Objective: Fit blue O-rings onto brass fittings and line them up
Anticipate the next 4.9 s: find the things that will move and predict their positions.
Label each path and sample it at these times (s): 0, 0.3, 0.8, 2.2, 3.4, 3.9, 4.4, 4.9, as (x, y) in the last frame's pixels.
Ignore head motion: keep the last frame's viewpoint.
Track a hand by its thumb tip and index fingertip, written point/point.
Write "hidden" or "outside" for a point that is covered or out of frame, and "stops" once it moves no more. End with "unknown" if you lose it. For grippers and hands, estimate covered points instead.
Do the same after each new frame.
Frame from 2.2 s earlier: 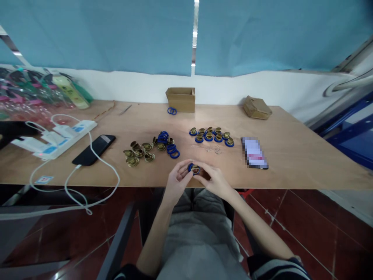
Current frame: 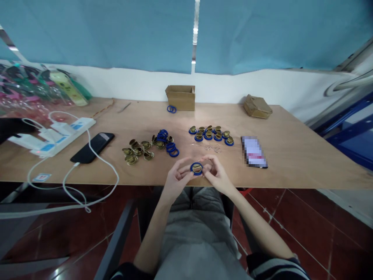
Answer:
hinged brass fitting: (197, 168) (196, 169) (192, 173) (197, 169) (197, 170) (199, 173) (199, 174) (198, 176)
blue O-ring: (196, 168) (197, 169) (193, 171) (194, 171) (195, 171) (197, 173) stops
small metal pin: hidden hidden hidden (216, 151) (213, 158) (204, 171) (203, 172) (202, 173)
left hand: (195, 172)/(191, 159) (197, 173)/(197, 161) (200, 179)/(195, 167) (201, 177)/(196, 166) (201, 179)/(195, 166) (203, 181)/(198, 168) stops
right hand: (203, 168)/(203, 160) (202, 169)/(203, 161) (196, 173)/(201, 165) (217, 152)/(218, 148) (213, 161)/(216, 164) (204, 169)/(208, 173) (202, 172)/(206, 175) (201, 175)/(205, 177)

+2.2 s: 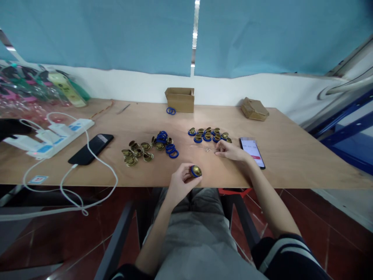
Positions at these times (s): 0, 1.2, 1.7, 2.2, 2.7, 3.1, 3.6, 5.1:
hinged brass fitting: (196, 170) (196, 171) (198, 174) (198, 175) (198, 177) (198, 178) (201, 178) (198, 176)
blue O-ring: (194, 172) (195, 172) (197, 174) (197, 175) (198, 177) (198, 178) (198, 178) (195, 175)
small metal pin: (215, 152) (212, 159) (204, 172) (202, 173) (201, 174) (200, 174) hidden hidden
right hand: (216, 153)/(217, 150) (212, 162)/(216, 165) (204, 170)/(207, 174) (202, 173)/(205, 176) (201, 176)/(204, 178) (199, 177)/(204, 180) (200, 173)/(206, 178) (199, 171)/(204, 177)

